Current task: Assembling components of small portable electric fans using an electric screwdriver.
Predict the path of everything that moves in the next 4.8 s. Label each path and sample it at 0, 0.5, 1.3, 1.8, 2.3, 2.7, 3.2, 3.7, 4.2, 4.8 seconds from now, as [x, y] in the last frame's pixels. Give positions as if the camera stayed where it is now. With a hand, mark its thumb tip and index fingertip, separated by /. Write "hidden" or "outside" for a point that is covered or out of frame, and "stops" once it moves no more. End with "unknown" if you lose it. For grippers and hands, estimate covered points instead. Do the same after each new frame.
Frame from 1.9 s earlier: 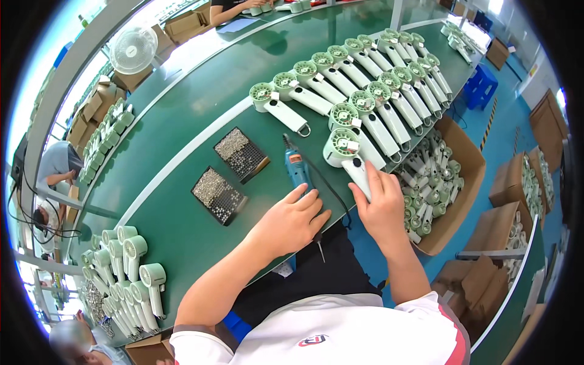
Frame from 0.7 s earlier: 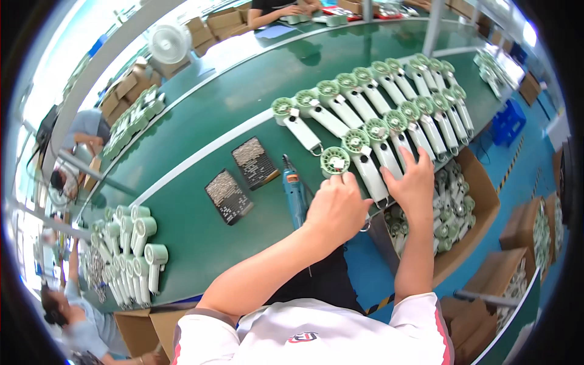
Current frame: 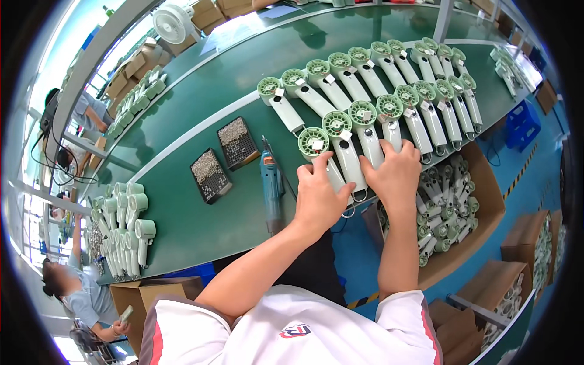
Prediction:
pair of mint handheld fans: [336, 157] [334, 154] [342, 147] [348, 145] [231, 108] [174, 84] [185, 71] [186, 72] [187, 73] [181, 65]
pair of mint handheld fans: [381, 135] [378, 134] [388, 133] [391, 131] [261, 85] [189, 57] [201, 54] [195, 58] [198, 59] [196, 55]
left hand: [351, 187]/[328, 158] [348, 166]/[338, 165] [358, 159]/[326, 155] [368, 158]/[336, 152] [240, 111]/[233, 108] [176, 82]/[175, 84] [189, 66]/[185, 67] [185, 65]/[182, 71] [180, 71]/[177, 78] [253, 89]/[242, 101]
right hand: [366, 160]/[385, 142] [362, 159]/[380, 142] [373, 152]/[393, 138] [383, 152]/[403, 141] [271, 112]/[287, 89] [189, 71]/[207, 64] [196, 65]/[206, 57] [199, 61]/[207, 55] [201, 62]/[208, 56] [324, 89]/[331, 76]

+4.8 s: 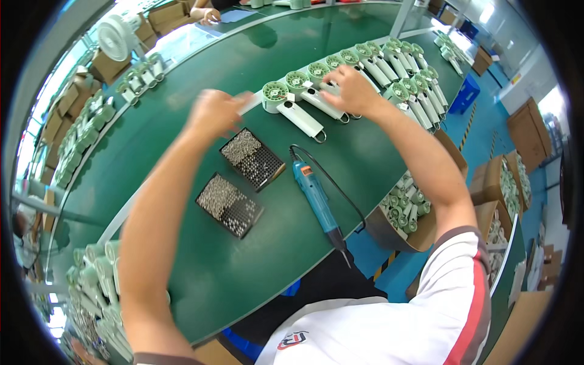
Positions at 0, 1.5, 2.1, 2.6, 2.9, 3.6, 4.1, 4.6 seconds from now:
mint handheld fan: [292, 110] [171, 59] [171, 58] [173, 53] [167, 52] stops
pair of mint handheld fans: [325, 93] hidden hidden [195, 37] [189, 39] stops
pair of mint handheld fans: [422, 101] hidden hidden hidden hidden [418, 104] [411, 94] [410, 100]
left hand: [248, 97]/[231, 114] [180, 58]/[172, 67] [165, 56]/[167, 56] [171, 40]/[159, 52] [216, 30]/[201, 46] [355, 85]/[333, 91] [397, 111]/[385, 115] [405, 113]/[400, 119]
right hand: [322, 92]/[324, 79] [196, 35]/[210, 29] [187, 41]/[192, 38] [192, 47]/[196, 41] [245, 34]/[248, 32] [423, 94]/[425, 91] [399, 111]/[408, 104] [404, 111]/[412, 113]

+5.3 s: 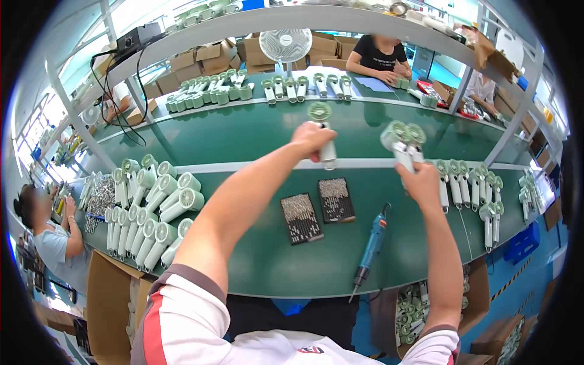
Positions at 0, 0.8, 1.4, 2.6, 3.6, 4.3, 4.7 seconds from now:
mint handheld fan: [324, 137] [263, 116] [264, 116] [341, 119] stops
pair of mint handheld fans: [407, 153] [289, 112] [289, 111] [361, 120] stops
pair of mint handheld fans: [449, 184] [449, 184] [449, 184] [436, 178] [405, 142] [368, 113] [378, 113]
pair of mint handheld fans: [470, 184] [470, 184] [470, 184] [457, 179] [446, 149] [395, 114] [403, 113]
left hand: [334, 135]/[325, 144] [269, 117]/[265, 123] [264, 110]/[256, 119] [445, 196]/[429, 186] [413, 152]/[395, 144] [385, 118]/[365, 115] [390, 118]/[371, 114]
right hand: [397, 165]/[407, 169] [280, 123]/[296, 122] [281, 123]/[293, 118] [444, 191]/[453, 194] [435, 156]/[443, 163] [387, 119]/[399, 120] [389, 120]/[401, 116]

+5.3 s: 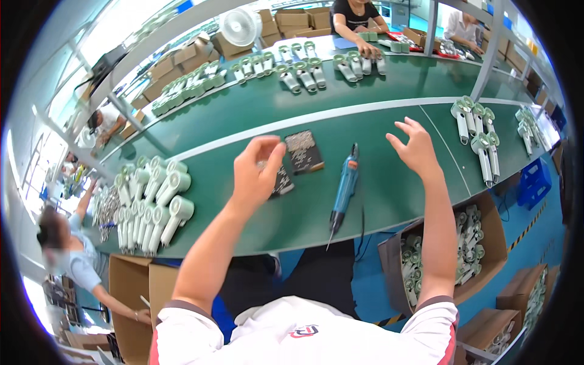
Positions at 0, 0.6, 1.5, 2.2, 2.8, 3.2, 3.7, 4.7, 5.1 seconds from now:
mint handheld fan: [175, 220] [175, 220] [175, 220] [180, 216] [182, 209] [220, 214] [225, 208] [246, 177] [242, 178]
blue electric screwdriver: [345, 190] [345, 190] [345, 190] [345, 190] [345, 190] [345, 190] [345, 190] [367, 141] [293, 125]
left hand: [283, 149]/[279, 141] outside [169, 240]/[161, 233] [181, 228]/[172, 219] [187, 212]/[185, 208] [214, 212]/[227, 207] [233, 215]/[245, 219] [254, 178]/[258, 185] [250, 180]/[256, 189]
right hand: [389, 136]/[398, 123] [269, 229]/[265, 221] [276, 232]/[274, 230] [285, 222]/[285, 219] [334, 190]/[354, 181] [244, 248]/[242, 228] [241, 237]/[241, 225] [369, 118]/[364, 116] [304, 100]/[288, 100]

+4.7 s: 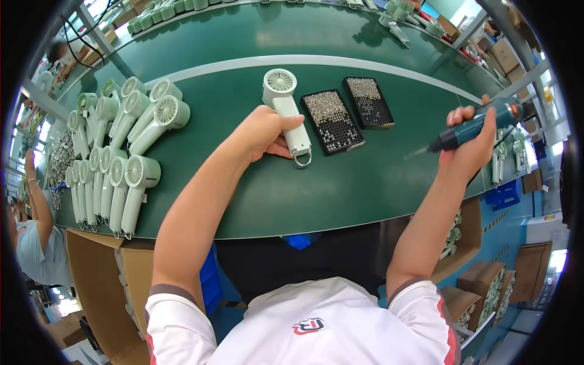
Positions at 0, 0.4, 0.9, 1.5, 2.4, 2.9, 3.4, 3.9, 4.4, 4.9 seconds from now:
blue electric screwdriver: [473, 127] [437, 80] [413, 89] [409, 86] [407, 86] [399, 77] [404, 80] [413, 83] [378, 87] [373, 92]
right hand: [482, 108]/[465, 99] [455, 61]/[424, 45] [427, 68]/[397, 64] [405, 58]/[386, 66] [410, 52]/[397, 63] [371, 63]/[364, 76] [389, 60]/[382, 64] [408, 57]/[393, 57] [389, 58]/[349, 58] [379, 64]/[346, 64]

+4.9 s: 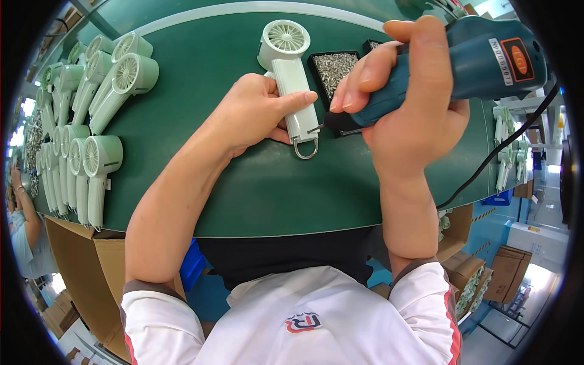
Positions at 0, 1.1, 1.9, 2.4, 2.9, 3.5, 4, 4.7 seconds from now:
mint handheld fan: [292, 84] [295, 73] [279, 75] [268, 90] [267, 113] stops
blue electric screwdriver: [433, 73] [440, 65] [467, 120] [458, 120] [463, 141] stops
left hand: [315, 94]/[301, 106] [321, 92]/[303, 99] [247, 89]/[240, 93] [268, 123]/[245, 111] [250, 222]/[240, 221] [244, 318]/[234, 307] unknown
right hand: [456, 38]/[401, 19] [416, 34]/[394, 26] [459, 120]/[469, 126] [452, 132]/[461, 135] [438, 175]/[443, 162] [361, 260]/[356, 256] [372, 272]/[368, 268] [377, 277]/[373, 275]

